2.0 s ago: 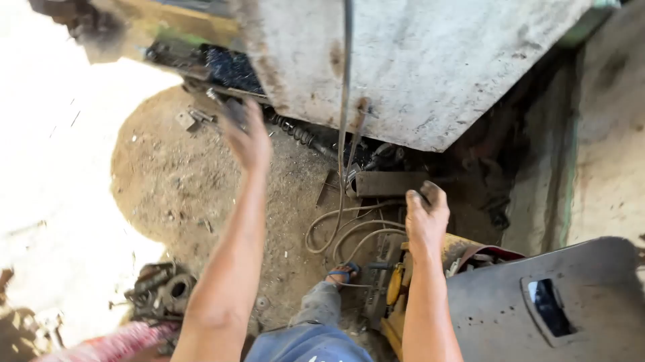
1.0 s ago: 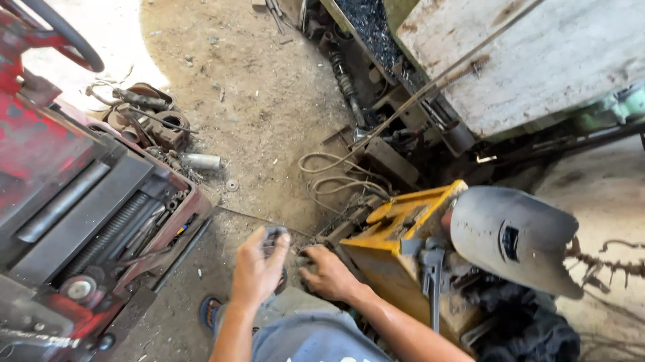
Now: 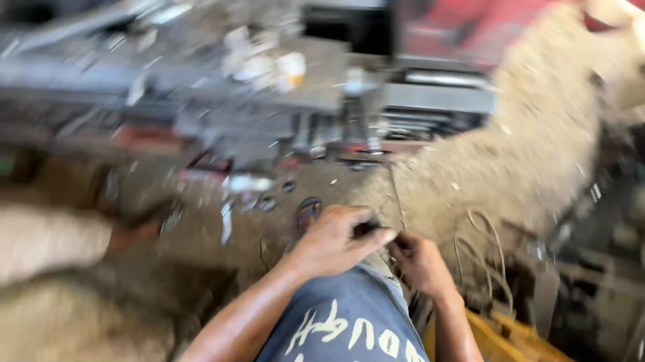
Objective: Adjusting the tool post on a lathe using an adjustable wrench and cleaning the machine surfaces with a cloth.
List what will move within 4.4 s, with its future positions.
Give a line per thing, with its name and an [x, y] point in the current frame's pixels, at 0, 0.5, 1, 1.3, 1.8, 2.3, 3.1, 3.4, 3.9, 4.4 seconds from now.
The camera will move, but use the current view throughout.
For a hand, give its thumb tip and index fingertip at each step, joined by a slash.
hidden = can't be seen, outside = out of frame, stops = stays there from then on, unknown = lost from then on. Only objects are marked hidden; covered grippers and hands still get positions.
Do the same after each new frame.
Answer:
left hand: [390, 234]/[373, 236] [290, 257]/[291, 284] [117, 227]/[131, 225] [38, 117]/[32, 128] [66, 33]/[52, 31] [36, 17]/[28, 26] outside outside outside [45, 10]/[55, 12]
right hand: [389, 250]/[392, 251] [353, 218]/[358, 223] [296, 203]/[300, 207] [222, 193]/[227, 198] [221, 216]/[234, 224] [247, 165]/[260, 173] [186, 187]/[190, 215] [186, 185]/[201, 200] [133, 165]/[152, 164] [84, 122]/[91, 120]

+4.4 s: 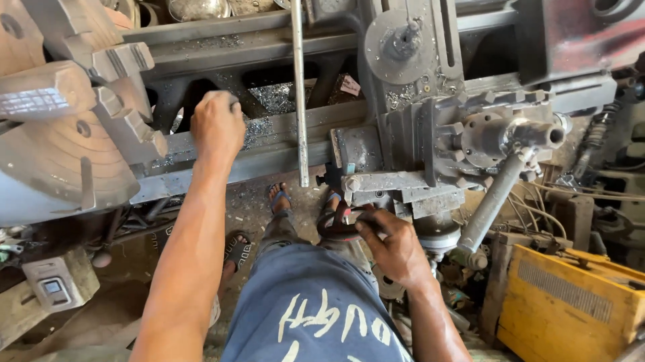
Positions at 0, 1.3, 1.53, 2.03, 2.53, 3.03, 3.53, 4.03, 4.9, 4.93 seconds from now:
adjustable wrench: [488, 178] [488, 178] [488, 178] [488, 178] [490, 178] [490, 178] [513, 199] [612, 348] outside outside
left hand: [234, 108]/[235, 104] [366, 173]/[354, 178] [345, 153]/[342, 165] [302, 102]/[288, 95] [284, 140]/[286, 141] [295, 143]/[294, 142] [300, 144]/[299, 143] outside/[508, 350] [380, 217]/[377, 204] [378, 208]/[369, 184]
right hand: [358, 226]/[357, 221] [400, 218]/[413, 228] [451, 262]/[452, 252] [517, 227]/[520, 220] [495, 188]/[492, 196] [498, 192]/[495, 198] [527, 230]/[515, 234] outside outside outside

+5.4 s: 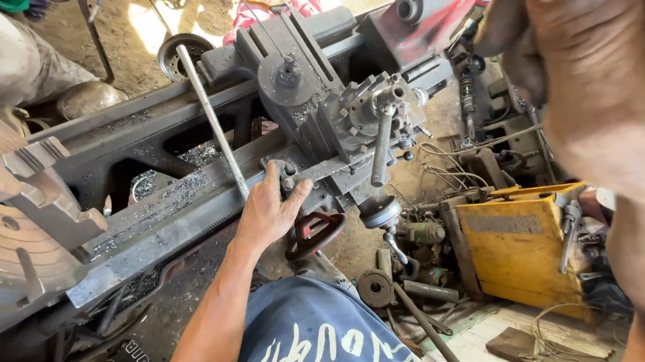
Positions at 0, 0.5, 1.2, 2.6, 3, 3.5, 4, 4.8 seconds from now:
adjustable wrench: [436, 89] [363, 48] hidden [436, 245] [458, 240] [436, 224] [402, 223] [348, 208]
left hand: [310, 188]/[291, 179] [308, 182]/[295, 180] [311, 171]/[296, 176] [300, 169]/[290, 181] [303, 170]/[294, 182] [303, 171]/[296, 182] [303, 170]/[296, 182] [318, 174]/[305, 181]
right hand: [453, 91]/[446, 106] [416, 86]/[412, 61] unknown

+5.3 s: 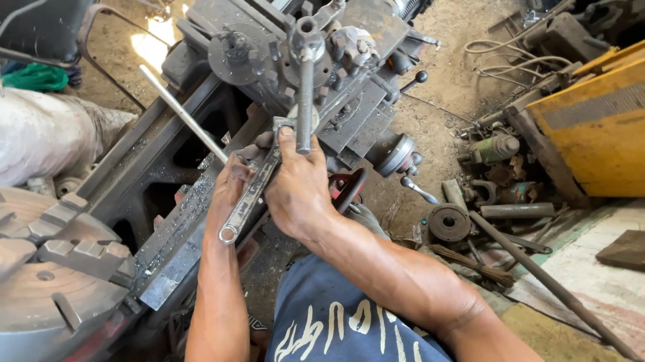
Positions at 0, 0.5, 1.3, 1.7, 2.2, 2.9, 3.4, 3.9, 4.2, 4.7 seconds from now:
adjustable wrench: [262, 179] [270, 184] [284, 190] [274, 185] [281, 186] [362, 135] [360, 156] [401, 185] [398, 176] [345, 184]
left hand: [231, 161]/[260, 162] [251, 155]/[272, 150] [268, 156]/[267, 153] [259, 157]/[261, 157] [267, 153]/[272, 156] [264, 156]/[260, 154] [277, 140]/[269, 130] [321, 106]/[311, 99] [327, 100]/[317, 101] [252, 126]/[254, 138]
right hand: [285, 128]/[275, 128] [285, 122]/[283, 133] [290, 118]/[290, 134] [290, 122]/[286, 134] [292, 136]/[278, 145] [354, 129]/[355, 145] [344, 137]/[349, 161] [385, 173]/[390, 193] [388, 164]/[388, 184] [335, 166]/[326, 185]

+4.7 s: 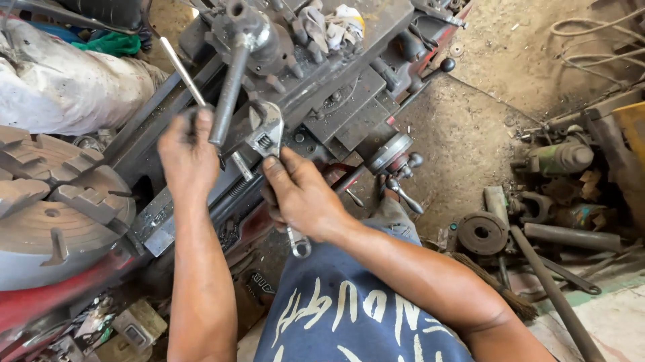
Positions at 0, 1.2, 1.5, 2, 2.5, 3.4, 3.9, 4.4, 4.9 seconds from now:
adjustable wrench: [280, 179] [224, 176] [236, 171] [239, 170] [229, 164] [237, 167] [291, 150] [315, 177] [297, 161]
left hand: [200, 109]/[211, 120] [223, 127]/[230, 148] [218, 125]/[226, 134] [247, 88]/[254, 93] [242, 87]/[250, 97] [240, 89]/[249, 100] [240, 103]/[250, 103] [239, 112]/[246, 109] [249, 115]/[260, 104]
right hand: [271, 159]/[259, 177] [230, 124]/[224, 130] [237, 118]/[231, 135] [232, 122]/[228, 130] [229, 118]/[245, 118] [236, 118]/[233, 126] [254, 111]/[263, 139] [296, 139]/[291, 152] [263, 127]/[269, 141]

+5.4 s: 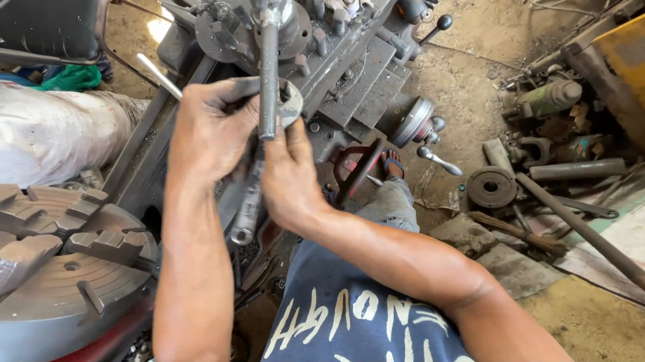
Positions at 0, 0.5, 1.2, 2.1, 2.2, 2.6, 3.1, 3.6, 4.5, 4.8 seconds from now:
adjustable wrench: [260, 166] [264, 156] [336, 144] [357, 184] [358, 188] [369, 188] [386, 127] [389, 81] [407, 49] outside
flat steel cutting tool bar: [321, 85] [321, 85] [323, 73] [312, 87] [309, 86] [310, 89] [316, 109] [307, 113] [318, 109] [318, 114]
left hand: [278, 99]/[279, 85] [281, 83]/[281, 79] [272, 143]/[270, 140] [284, 140]/[261, 161] [286, 138]/[258, 157] [308, 141]/[279, 150] [324, 151]/[300, 159] [309, 144]/[289, 149] [312, 137]/[291, 153] [317, 146]/[291, 164]
right hand: [267, 123]/[265, 113] [268, 107]/[269, 122] [289, 103]/[294, 124] [352, 140]/[337, 143] [349, 145]/[334, 148] [363, 149]/[347, 150] [367, 74]/[355, 87] [360, 36]/[353, 56] [358, 22]/[360, 46] outside

